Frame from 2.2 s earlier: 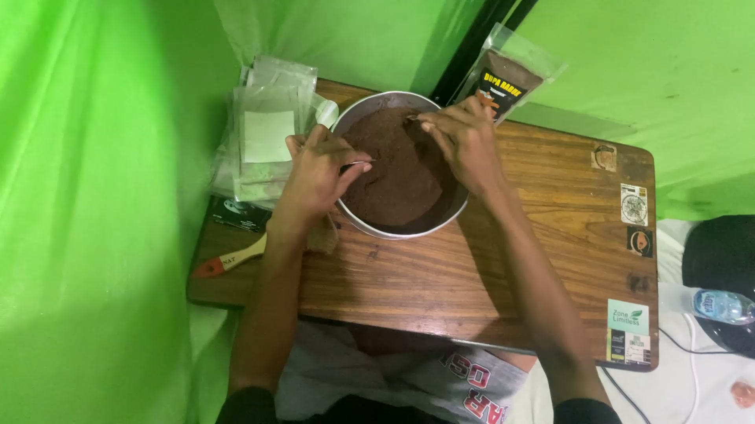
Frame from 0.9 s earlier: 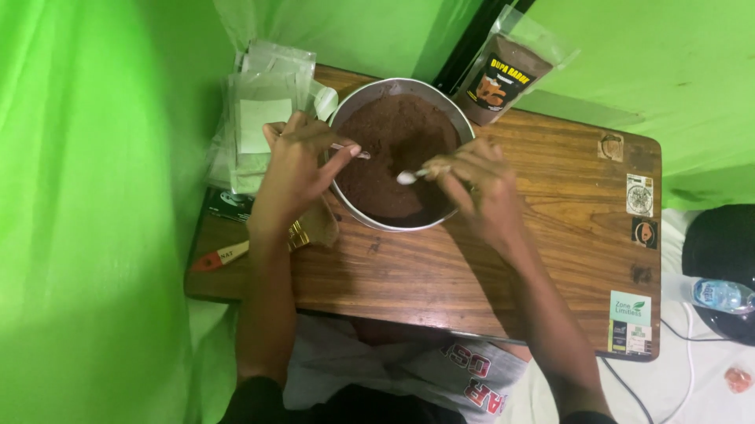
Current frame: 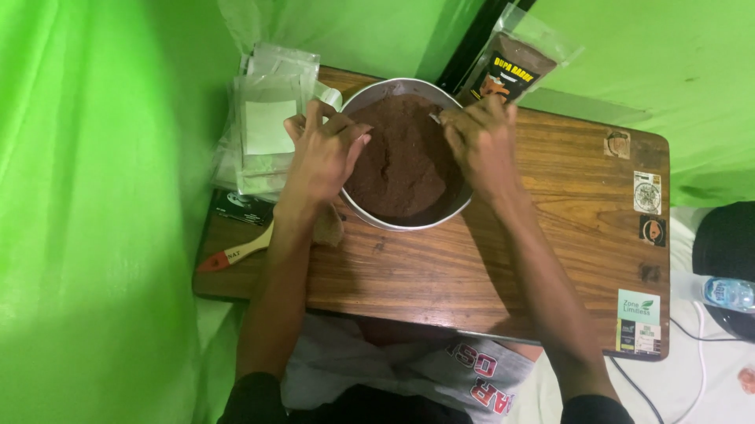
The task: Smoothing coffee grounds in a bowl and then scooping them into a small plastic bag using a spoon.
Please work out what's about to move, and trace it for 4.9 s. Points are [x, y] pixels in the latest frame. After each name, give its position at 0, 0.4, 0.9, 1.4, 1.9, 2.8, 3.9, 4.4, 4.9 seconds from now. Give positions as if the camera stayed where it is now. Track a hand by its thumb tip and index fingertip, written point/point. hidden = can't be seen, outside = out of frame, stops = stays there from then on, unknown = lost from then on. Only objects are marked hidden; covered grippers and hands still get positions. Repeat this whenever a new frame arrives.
small white plastic spoon: [362, 134] [377, 145] [356, 126] [371, 137] [371, 148] [375, 166] [368, 133] [362, 137] [370, 155]
small white plastic spoon: [439, 119] [425, 116] [409, 139] [406, 105] [418, 153] [423, 189] [410, 118] [455, 122] [416, 190]
left hand: [371, 135]/[368, 133] [378, 147]/[381, 147] [363, 130]/[361, 118] [380, 141]/[377, 137] [378, 147]/[378, 147] [382, 160]/[378, 168] [372, 137]/[370, 128] [372, 135]/[364, 138] [384, 154]/[376, 161]
right hand: [444, 121]/[445, 123] [432, 113]/[430, 117] [407, 142]/[405, 136] [403, 106]/[407, 95] [430, 147]/[423, 147] [431, 186]/[425, 189] [409, 121]/[407, 112] [454, 128]/[459, 135] [419, 189]/[414, 193]

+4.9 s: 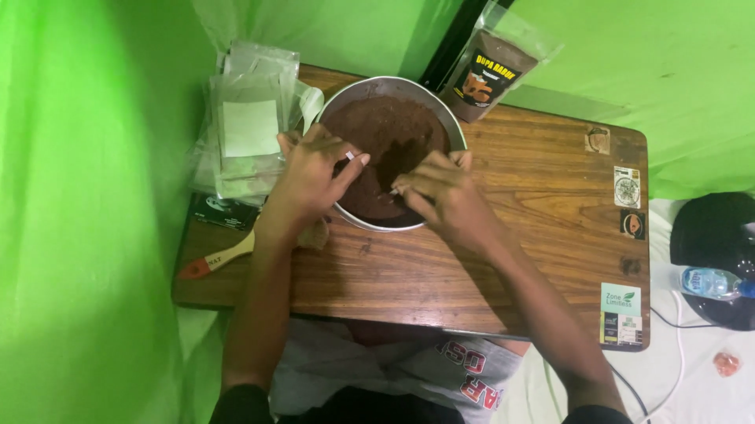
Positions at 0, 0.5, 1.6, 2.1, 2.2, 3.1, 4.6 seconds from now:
small white plastic spoon: [352, 157] [346, 163] [359, 152] [365, 182] [369, 177] [333, 135] [355, 155]
small white plastic spoon: [399, 191] [411, 164] [408, 155] [397, 158] [404, 140] [398, 101] [420, 163]
left hand: [366, 156]/[358, 163] [358, 157]/[344, 167] [363, 155]/[366, 154] [372, 174]/[363, 187] [374, 170]/[362, 180] [343, 131]/[332, 126] [362, 153]/[355, 160]
right hand: [402, 190]/[397, 194] [408, 170]/[409, 172] [410, 155]/[405, 157] [403, 154]/[407, 162] [406, 136]/[411, 145] [394, 92]/[407, 91] [431, 158]/[423, 157]

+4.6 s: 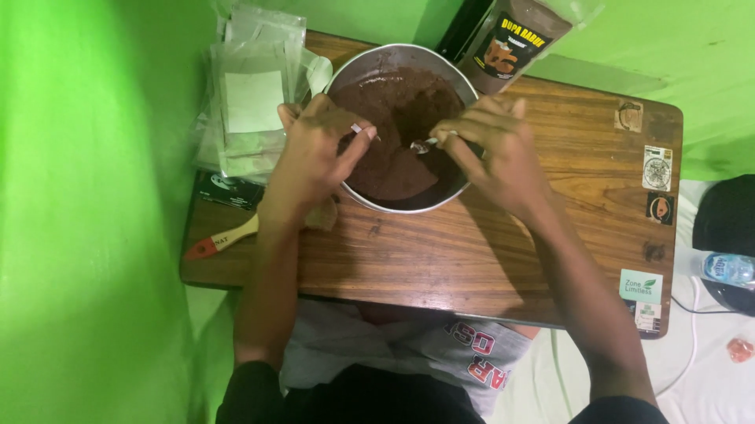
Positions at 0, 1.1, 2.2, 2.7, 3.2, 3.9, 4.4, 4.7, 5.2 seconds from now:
small white plastic spoon: [363, 132] [367, 123] [370, 128] [372, 125] [352, 134] [346, 127] stops
small white plastic spoon: [433, 141] [421, 105] [431, 109] [450, 123] [425, 136] [424, 130] stops
clear plastic pouch with label: [252, 108] [252, 108] [252, 108] [252, 108] [252, 108] [252, 108] [252, 108] [231, 101] [232, 98]
left hand: [371, 129]/[363, 137] [378, 128]/[375, 120] [378, 126]/[375, 127] [374, 123]/[373, 112] [365, 131]/[367, 117] [317, 113]/[317, 111] [236, 167]/[222, 130] [240, 161]/[227, 124] [227, 139]/[234, 143]
right hand: [445, 136]/[437, 135] [431, 103]/[427, 99] [445, 108]/[442, 110] [463, 122]/[458, 119] [428, 138]/[426, 136] [455, 131]/[463, 121] [273, 160]/[274, 146] [272, 147]/[266, 140] [278, 136]/[272, 136]

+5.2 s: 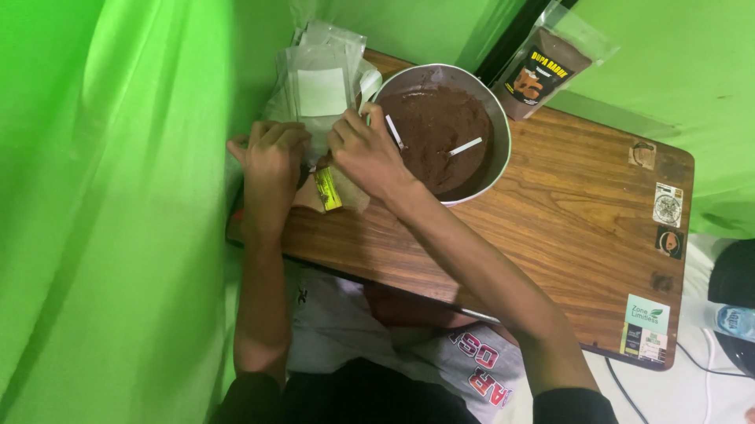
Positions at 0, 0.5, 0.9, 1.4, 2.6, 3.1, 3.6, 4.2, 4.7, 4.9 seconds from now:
clear plastic pouch with label: [321, 100] [322, 89] [430, 97] [594, 229] [576, 271] [562, 277] [559, 267] [545, 256] [553, 260] [539, 256]
left hand: [304, 136]/[310, 138] [329, 122]/[301, 93] [431, 176]/[407, 107] [552, 269]/[551, 248] [575, 259]/[547, 267] [559, 264]/[526, 266] [587, 280]/[581, 244] [553, 285]/[559, 208] [540, 287]/[558, 216] [521, 277]/[534, 216]
right hand: [341, 141]/[337, 141] [345, 125]/[356, 123] [440, 168]/[462, 176] [517, 272]/[539, 270] [575, 275]/[577, 297] [575, 279]/[584, 303] [592, 274]/[598, 291] [578, 260]/[574, 266] [577, 269]/[582, 275] [572, 276]/[568, 268]

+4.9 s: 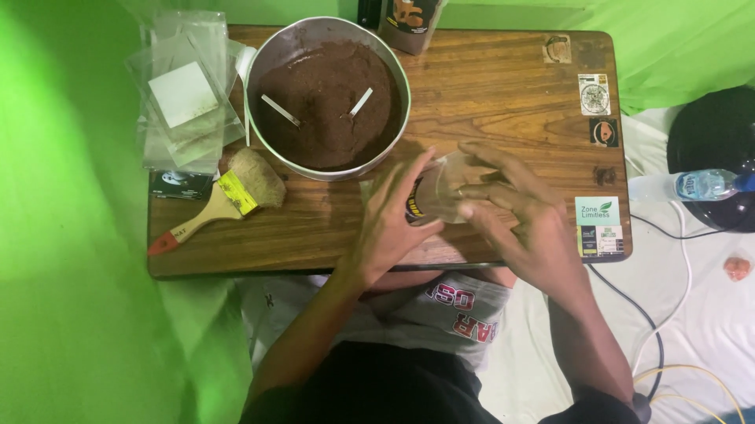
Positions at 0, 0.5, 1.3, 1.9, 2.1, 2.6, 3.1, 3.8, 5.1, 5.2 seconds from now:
small white plastic spoon: [360, 102] [360, 102] [360, 106] [378, 109] [383, 98] [382, 107] [375, 127] [388, 104] [391, 113] [388, 115]
clear plastic pouch with label: [429, 192] [403, 201] [326, 197] [322, 183] [327, 179] [317, 177] [317, 175] [332, 175] [340, 169] [341, 168]
left hand: [442, 216]/[430, 149] [428, 228]/[404, 175] [357, 214]/[308, 160] [355, 201]/[300, 146] [366, 204]/[304, 144] [358, 204]/[290, 140] [358, 198]/[289, 134] [371, 196]/[302, 135] [381, 199]/[317, 137] [382, 199]/[316, 135]
right hand: [463, 205]/[461, 197] [417, 212]/[428, 184] [372, 99]/[368, 97] [394, 103]/[394, 110] [393, 90]/[396, 99] [401, 99]/[396, 106] [395, 117]/[389, 114] [417, 95]/[409, 92] [428, 91]/[419, 90] [425, 94]/[416, 92]

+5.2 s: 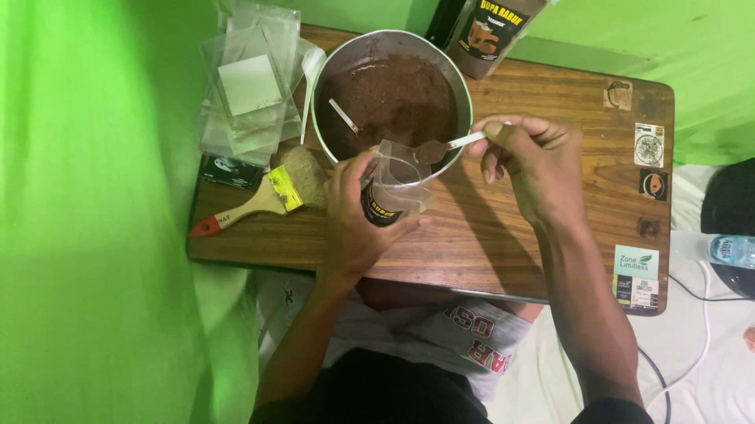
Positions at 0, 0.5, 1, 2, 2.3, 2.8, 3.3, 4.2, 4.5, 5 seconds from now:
small white plastic spoon: [459, 143] [436, 162] [420, 177] [404, 190] [408, 183] [482, 136] [454, 128] [421, 131] [419, 136] [437, 141]
clear plastic pouch with label: [395, 185] [393, 190] [395, 192] [399, 202] [394, 198] [381, 197] [384, 196] [358, 199] [361, 200] [368, 198]
left hand: [431, 221]/[376, 150] [428, 226]/[372, 155] [432, 227]/[376, 158] [430, 229]/[390, 162] [413, 222]/[378, 159] [413, 231]/[365, 158] [408, 217]/[362, 163] [396, 219]/[335, 166] [395, 220]/[338, 166] [404, 219]/[346, 164]
right hand: [493, 125]/[482, 122] [463, 155]/[452, 147] [448, 176]/[439, 173] [423, 203]/[414, 199] [441, 187]/[432, 183] [530, 131]/[521, 126] [476, 119]/[470, 117] [428, 133]/[426, 127] [437, 135]/[440, 134] [459, 144]/[454, 148]

